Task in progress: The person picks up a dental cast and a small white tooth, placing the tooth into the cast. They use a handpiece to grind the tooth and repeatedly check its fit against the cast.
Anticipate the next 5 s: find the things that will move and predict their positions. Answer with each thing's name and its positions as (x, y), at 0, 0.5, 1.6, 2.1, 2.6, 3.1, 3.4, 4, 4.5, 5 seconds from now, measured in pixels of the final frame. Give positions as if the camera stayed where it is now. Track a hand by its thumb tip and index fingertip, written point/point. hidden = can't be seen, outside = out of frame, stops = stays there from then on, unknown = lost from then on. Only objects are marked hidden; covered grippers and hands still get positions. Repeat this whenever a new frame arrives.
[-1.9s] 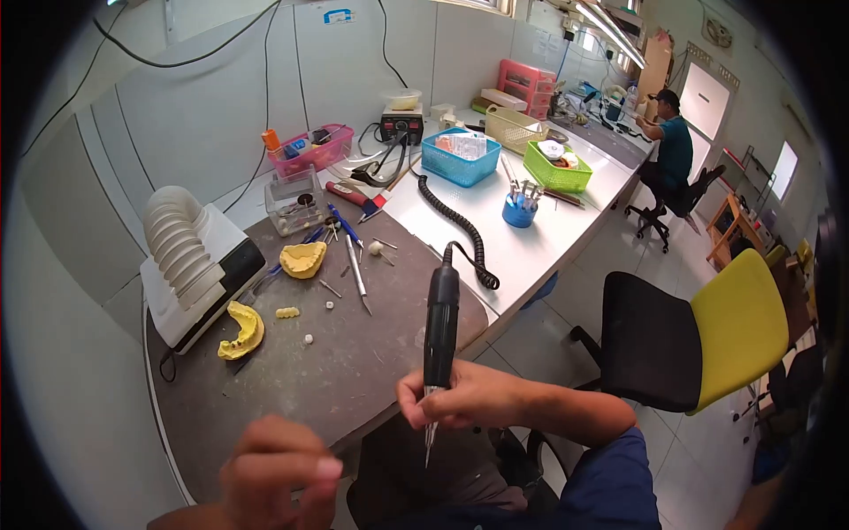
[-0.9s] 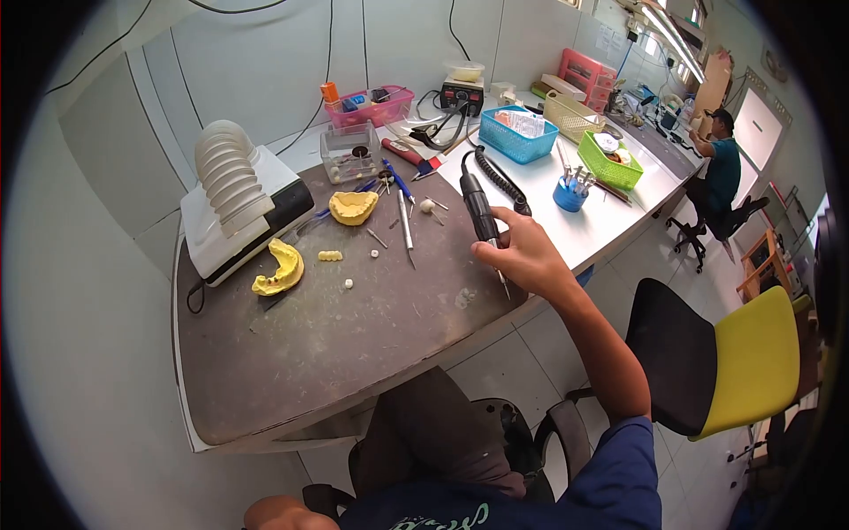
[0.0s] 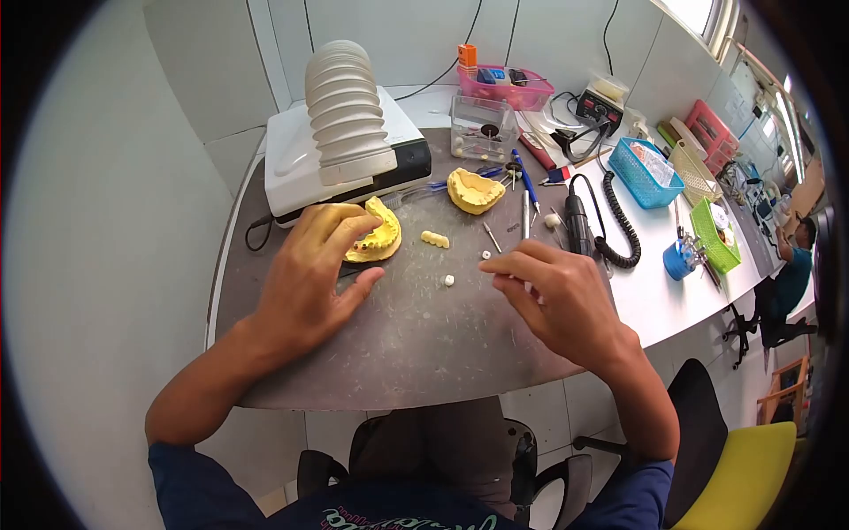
yellow horseshoe-shaped dental cast: (381, 235) (378, 237) (422, 272) (418, 268) (420, 268) (419, 268) (418, 267) (416, 266) stops
small white tooth crown: (448, 280) (484, 224) (416, 280) (414, 282) (411, 285) (413, 287) (412, 286) (412, 286) (412, 285) (411, 273)
left hand: (371, 264)/(373, 222) (353, 268)/(355, 240) (404, 309)/(406, 258) (407, 307)/(407, 238) (406, 305)/(404, 235) (404, 306)/(403, 238) (403, 307)/(403, 239) (403, 303)/(401, 235) (402, 304)/(400, 236) (398, 293)/(389, 226)
right hand: (501, 281)/(499, 265) (489, 232)/(486, 224) (427, 280)/(420, 263) (422, 288)/(419, 275) (423, 286)/(421, 265) (424, 288)/(419, 275) (425, 285)/(415, 266) (421, 286)/(418, 273) (418, 288)/(418, 272) (424, 273)/(415, 256)

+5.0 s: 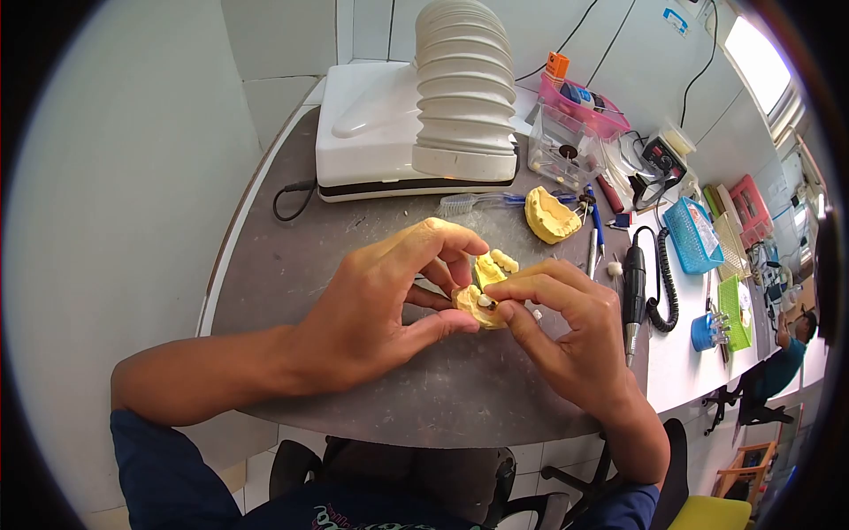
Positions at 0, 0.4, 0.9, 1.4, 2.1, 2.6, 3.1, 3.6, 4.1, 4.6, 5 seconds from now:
small white tooth crown: (484, 301) (484, 304) (484, 300) (488, 304) (486, 308) (484, 310) (476, 315) (467, 310) stops
small white tooth crown: (536, 314) (536, 314) (536, 314) (536, 314) (536, 314) (536, 314) (536, 314) (536, 315) (536, 315) (517, 309) (523, 306)
left hand: (471, 326)/(484, 245) (473, 332)/(488, 251) (472, 326)/(479, 245) (471, 329)/(484, 252) (472, 336)/(491, 257) (471, 335)/(489, 257) (459, 338)/(483, 276) (458, 319)/(458, 300) (456, 319)/(456, 304) (458, 317)/(457, 301) (460, 336)/(471, 295)
right hand: (504, 308)/(498, 286) (492, 306)/(494, 296) (502, 295)/(498, 287) (498, 308)/(495, 291) (499, 309)/(496, 262) (497, 311)/(498, 299) (519, 291)/(519, 276) (545, 331)/(540, 314) (542, 320)/(545, 305) (527, 311)/(528, 295) (515, 319)/(514, 301)

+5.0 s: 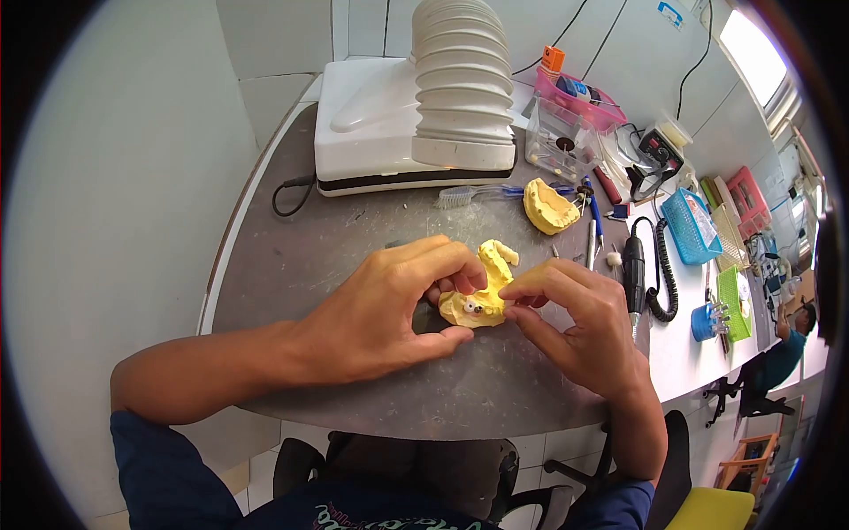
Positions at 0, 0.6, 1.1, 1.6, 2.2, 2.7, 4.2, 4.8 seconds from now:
yellow horseshoe-shaped dental cast: (487, 294) (488, 294) (494, 296) (490, 300) (489, 300) (488, 300) (488, 311) (482, 314)
small white tooth crown: (471, 306) (471, 310) (468, 316) (468, 330) (469, 329) (467, 328) (474, 320) (475, 325)
left hand: (462, 327)/(473, 286) (462, 336)/(465, 291) (457, 341)/(447, 302) (452, 357)/(439, 318) (454, 356)/(440, 317) (455, 356)/(441, 318) (463, 354)/(447, 309) (463, 356)/(447, 310)
right hand: (517, 309)/(515, 291) (520, 309)/(522, 292) (541, 295)/(546, 277) (483, 342)/(489, 322) (481, 338)/(489, 321) (482, 338)/(487, 319) (494, 347)/(497, 298) (491, 353)/(480, 313)

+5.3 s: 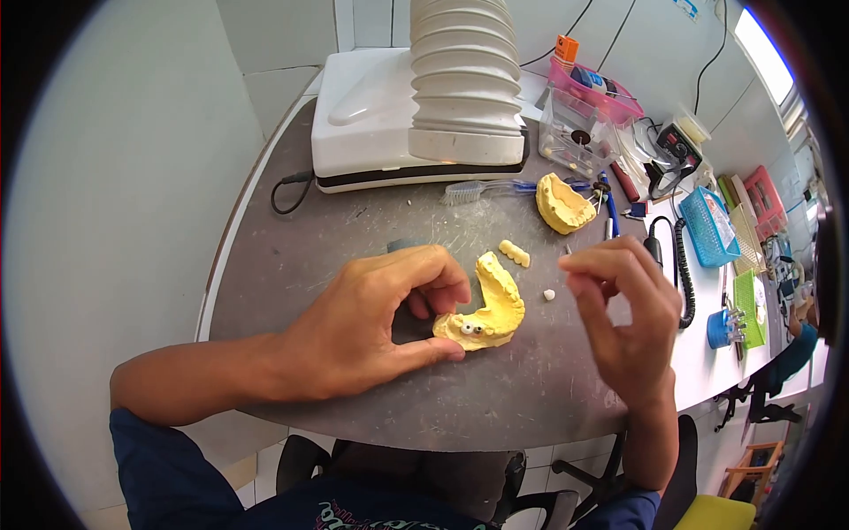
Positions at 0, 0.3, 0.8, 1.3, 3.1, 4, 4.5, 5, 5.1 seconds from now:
black rotary dental handpiece: (654, 254) (654, 254) (654, 254) (654, 254) (654, 254) (654, 254) (657, 295) (654, 197) (609, 226)
small white tooth crown: (548, 294) (550, 294) (558, 290) (484, 329) stops
left hand: (460, 355)/(455, 310) (459, 356)/(464, 318) (458, 359)/(466, 321) (467, 360)/(472, 315) (466, 362)/(479, 300) (456, 353)/(471, 305) (465, 362)/(474, 308) (481, 347)/(499, 297) (479, 347)/(497, 294)
right hand: (553, 297)/(562, 268) (565, 293)/(564, 284) (566, 300)/(567, 285) (510, 345)/(498, 324) (496, 352)/(506, 324) (698, 276)/(696, 283) (642, 307)/(656, 341) (637, 206)/(615, 188) (576, 248)/(582, 214)

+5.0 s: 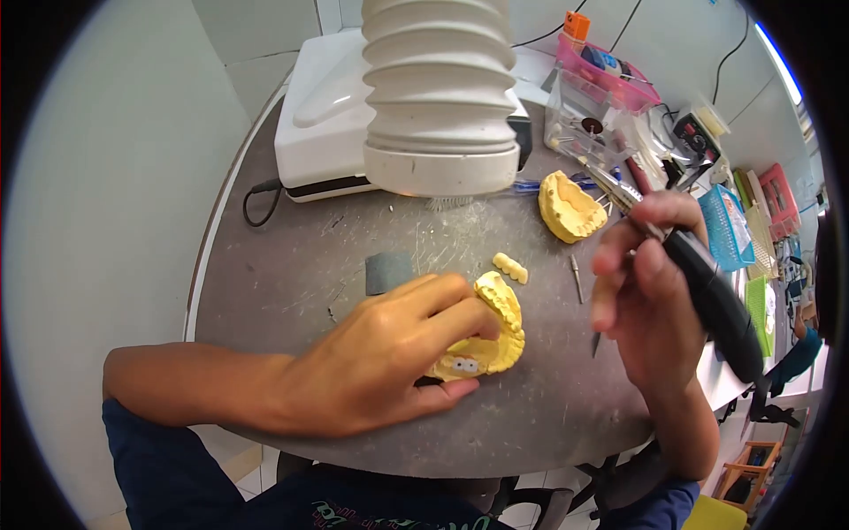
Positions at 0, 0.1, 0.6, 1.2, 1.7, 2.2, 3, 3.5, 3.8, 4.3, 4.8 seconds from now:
black rotary dental handpiece: (696, 276) (638, 308) (559, 361) (558, 356) (565, 349) (661, 360) (618, 392) (606, 389) (773, 304) (737, 146) (718, 138)
yellow horseshoe-shaped dental cast: (496, 338) (494, 336) (491, 336) (490, 332) (496, 312) (489, 307) stops
small white tooth crown: (459, 363) (458, 363) (454, 355) (452, 352) (467, 333) (463, 323) stops
small white tooth crown: (471, 364) (469, 364) (464, 360) (464, 353) (457, 312) (466, 293) (464, 292) (462, 295) (453, 272) (465, 254) (470, 255)
left hand: (467, 379)/(487, 330) (465, 379)/(486, 327) (450, 373)/(460, 336) (443, 352)/(458, 332) (444, 321)/(456, 296) (456, 292)/(468, 277) (456, 295)/(466, 278) (451, 298)/(453, 284) (455, 277)/(455, 260) (466, 253)/(475, 247) (464, 248)/(473, 232)
right hand: (663, 246)/(636, 211) (581, 294)/(593, 239) (485, 370)/(512, 296) (486, 369)/(510, 292) (495, 346)/(519, 274) (575, 322)/(579, 241) (494, 343)/(532, 312) (485, 343)/(513, 309) (720, 197)/(711, 189) (712, 124)/(714, 132) (698, 137)/(705, 150)

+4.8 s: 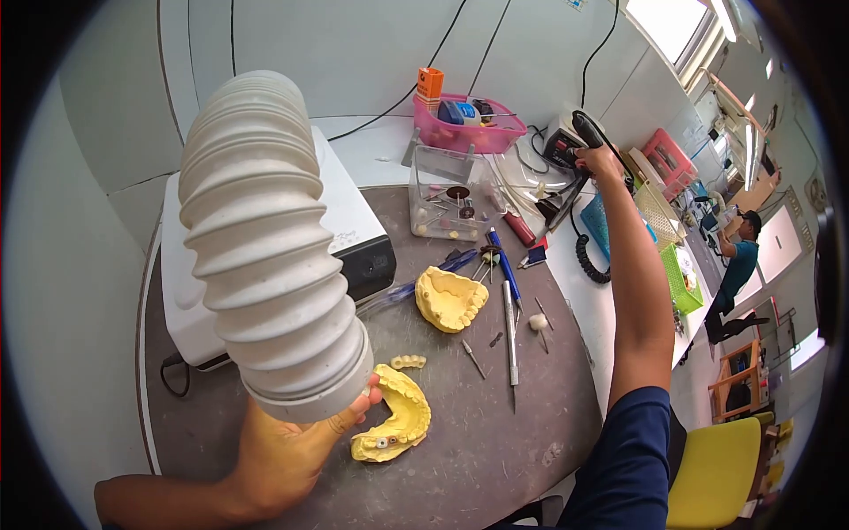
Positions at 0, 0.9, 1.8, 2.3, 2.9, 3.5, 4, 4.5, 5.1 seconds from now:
black rotary dental handpiece: (592, 140) (570, 474) (525, 458) (525, 461) (526, 464) (524, 464) (526, 464) (522, 459) (522, 458)
small white tooth crown: (365, 396) (372, 395) (380, 407) stops
left hand: (359, 390)/(363, 368) (365, 399)/(376, 380) (372, 413)/(378, 395) stops
right hand: (571, 146)/(581, 156) (475, 446)/(485, 404) (415, 441)/(430, 416) stops

